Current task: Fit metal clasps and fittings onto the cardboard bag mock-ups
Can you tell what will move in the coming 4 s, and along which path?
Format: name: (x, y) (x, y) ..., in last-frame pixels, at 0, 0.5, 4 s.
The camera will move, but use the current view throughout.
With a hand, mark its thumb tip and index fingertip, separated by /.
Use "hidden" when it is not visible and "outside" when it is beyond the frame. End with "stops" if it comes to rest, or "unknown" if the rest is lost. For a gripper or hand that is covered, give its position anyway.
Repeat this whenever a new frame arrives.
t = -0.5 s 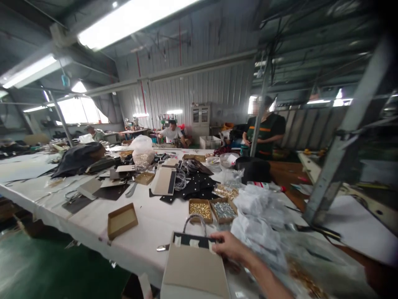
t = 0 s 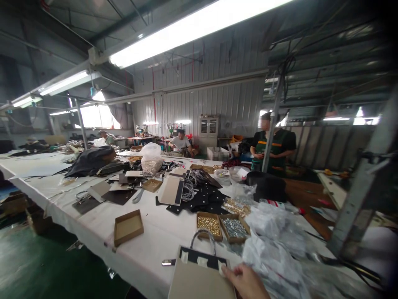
beige bag panel with black trim and handle: (200, 281) (202, 294) (102, 181)
right hand: (223, 269)/(233, 281) (218, 264)/(224, 274) (146, 247)/(150, 238)

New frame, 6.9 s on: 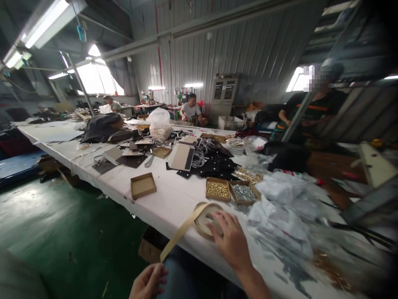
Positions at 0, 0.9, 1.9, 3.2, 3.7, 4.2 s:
roll of beige tape: (210, 220) (207, 217) (205, 222) (201, 210) (200, 196) (200, 196)
right hand: (210, 222)/(210, 212) (208, 213)/(208, 205) (210, 213)/(206, 202) (201, 199)/(200, 196) (199, 158)/(201, 156) (197, 141)/(197, 148)

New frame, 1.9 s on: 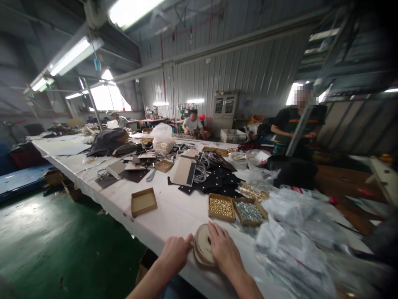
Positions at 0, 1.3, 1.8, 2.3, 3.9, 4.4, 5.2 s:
roll of beige tape: (206, 245) (202, 231) (201, 215) (201, 215) (216, 240) (219, 235) (219, 235)
dark brown bag panel with handle and straps: (183, 170) (183, 170) (183, 171) (181, 165) (182, 283) outside (218, 272)
left hand: (187, 246)/(191, 238) (172, 218)/(169, 232) unknown
right hand: (213, 234)/(208, 222) (202, 218)/(202, 214) (201, 173)/(203, 171) (197, 156)/(198, 163) (223, 256)/(216, 246) (237, 270)/(235, 247) (241, 261)/(245, 264)

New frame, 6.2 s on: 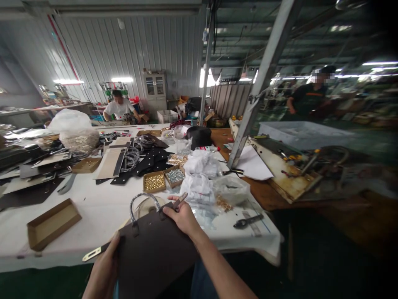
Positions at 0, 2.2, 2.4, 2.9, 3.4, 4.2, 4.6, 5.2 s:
dark brown bag panel with handle and straps: (155, 252) (157, 227) stops
small gold metal clasp: hidden (211, 212) (181, 234) (170, 249) (170, 251) (182, 249) (187, 252) (187, 254)
right hand: (163, 208)/(167, 198) (210, 208)/(207, 212) (185, 226)/(182, 231) (172, 242)/(172, 241) (175, 252)/(173, 250) (187, 252)/(182, 248) (193, 257)/(188, 249) (191, 257)/(187, 250)

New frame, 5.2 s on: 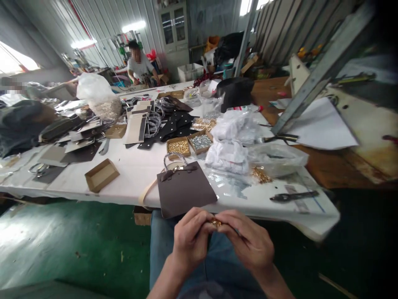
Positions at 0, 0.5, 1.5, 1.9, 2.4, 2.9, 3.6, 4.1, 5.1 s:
small gold metal clasp: (216, 223) (260, 188) hidden hidden hidden hidden hidden hidden hidden
small gold metal clasp: hidden hidden (261, 182) (277, 178) (243, 179) (196, 211) (196, 221) (192, 230) (197, 234)
left hand: (210, 222)/(218, 227) (209, 217)/(208, 209) (146, 187)/(145, 184) (152, 183)/(149, 182) (155, 177)/(152, 174) (202, 220)/(198, 195) (197, 226)/(197, 213) (193, 237)/(198, 225) (198, 236)/(202, 233)
right hand: (221, 225)/(217, 219) (260, 186)/(256, 184) (263, 187)/(262, 179) (278, 179)/(281, 175) (242, 183)/(244, 174) (193, 214)/(199, 210) (206, 227)/(200, 225) (209, 230)/(191, 225) (207, 229)/(201, 232)

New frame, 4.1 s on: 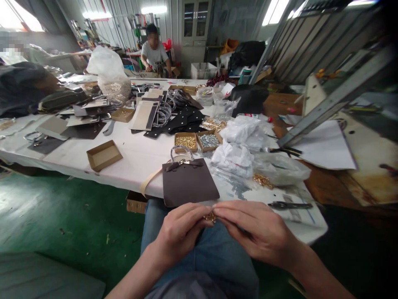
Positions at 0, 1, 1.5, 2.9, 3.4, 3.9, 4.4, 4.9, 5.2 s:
small gold metal clasp: (210, 218) (213, 223) (217, 228) (220, 231) (220, 235) (216, 230) (217, 231) (212, 228) (214, 214)
left hand: (209, 225)/(217, 214) (214, 224)/(219, 222) (225, 237)/(226, 226) (222, 235)/(227, 235) (224, 240)/(223, 234) (223, 236)/(220, 228) (221, 236)/(218, 226) (215, 233)/(211, 224) (203, 221)/(198, 205)
right hand: (227, 220)/(213, 213) (224, 220)/(218, 221) (229, 231)/(224, 229) (228, 233)/(221, 231) (226, 233)/(221, 238) (222, 236)/(218, 229) (223, 234)/(218, 229) (214, 230)/(212, 225) (217, 215)/(213, 210)

